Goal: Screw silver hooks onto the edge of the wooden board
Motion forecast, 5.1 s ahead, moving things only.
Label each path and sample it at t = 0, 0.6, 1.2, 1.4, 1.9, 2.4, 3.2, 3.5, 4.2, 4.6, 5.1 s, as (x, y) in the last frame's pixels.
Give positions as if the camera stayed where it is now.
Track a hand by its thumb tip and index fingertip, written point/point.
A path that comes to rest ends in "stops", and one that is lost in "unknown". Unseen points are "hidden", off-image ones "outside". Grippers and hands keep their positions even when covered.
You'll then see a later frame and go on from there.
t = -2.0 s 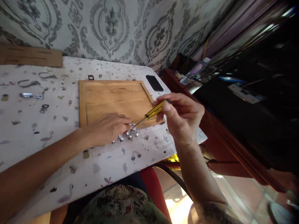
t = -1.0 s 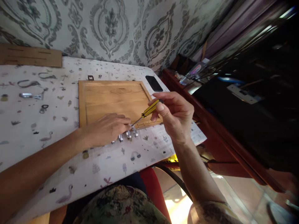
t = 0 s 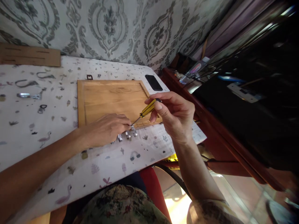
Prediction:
left hand: (124, 131)/(129, 135) (124, 132)/(129, 136) (119, 130)/(128, 135) stops
right hand: (152, 105)/(150, 99) (152, 103)/(147, 97) (153, 106)/(147, 100) (153, 108)/(147, 99) (147, 105)/(148, 101) (148, 105)/(151, 101) (146, 107)/(147, 101) (143, 108)/(148, 105) (144, 109)/(145, 104) (140, 109)/(149, 105) (143, 108)/(145, 103)

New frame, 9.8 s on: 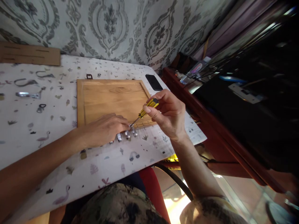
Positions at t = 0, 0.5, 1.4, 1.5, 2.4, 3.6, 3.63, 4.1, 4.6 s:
right hand: (138, 109)/(150, 106) (145, 108)/(143, 102) (144, 109)/(143, 105) (142, 107)/(145, 105) (143, 107)/(147, 105) (142, 112)/(142, 108) (141, 112)/(142, 108) (143, 110)/(143, 104) (139, 113)/(141, 108)

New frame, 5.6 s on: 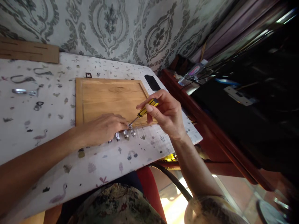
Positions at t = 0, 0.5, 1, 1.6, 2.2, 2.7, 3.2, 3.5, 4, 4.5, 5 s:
right hand: (144, 106)/(147, 103) (142, 107)/(143, 103) (145, 111)/(141, 102) (146, 109)/(142, 103) (146, 109)/(146, 107) (141, 111)/(146, 110) (143, 110)/(142, 106) (147, 108)/(145, 106) (142, 110)/(142, 106) (150, 102)/(148, 99) (151, 104)/(150, 100)

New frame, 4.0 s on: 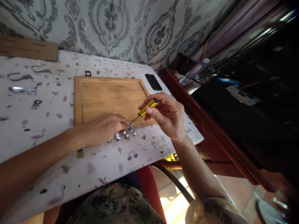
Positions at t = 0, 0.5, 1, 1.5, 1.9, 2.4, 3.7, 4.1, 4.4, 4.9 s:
yellow and black screwdriver: (143, 111) (146, 109) (148, 112) (147, 112) (146, 116) (146, 114) (147, 114) (147, 112) (158, 109) (147, 112)
right hand: (143, 109)/(143, 105) (151, 101)/(149, 98) (153, 103)/(151, 99) (149, 104)/(149, 101) (143, 113)/(150, 112) (150, 109)/(151, 106) (151, 109)/(149, 106) (156, 101)/(151, 100) (171, 100)/(164, 96) (157, 103)/(153, 100)

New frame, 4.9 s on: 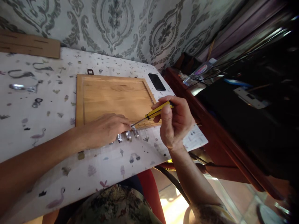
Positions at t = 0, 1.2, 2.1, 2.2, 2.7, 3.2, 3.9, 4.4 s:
yellow and black screwdriver: (152, 114) (152, 113) (152, 112) (151, 111) (153, 112) (147, 112) (153, 109) (158, 109)
right hand: (163, 105)/(159, 102) (159, 103)/(154, 105) (154, 108)/(151, 106) (153, 107)/(150, 106) (157, 112)/(155, 100) (148, 105)/(149, 104) (153, 103)/(151, 102) (166, 97)/(160, 98)

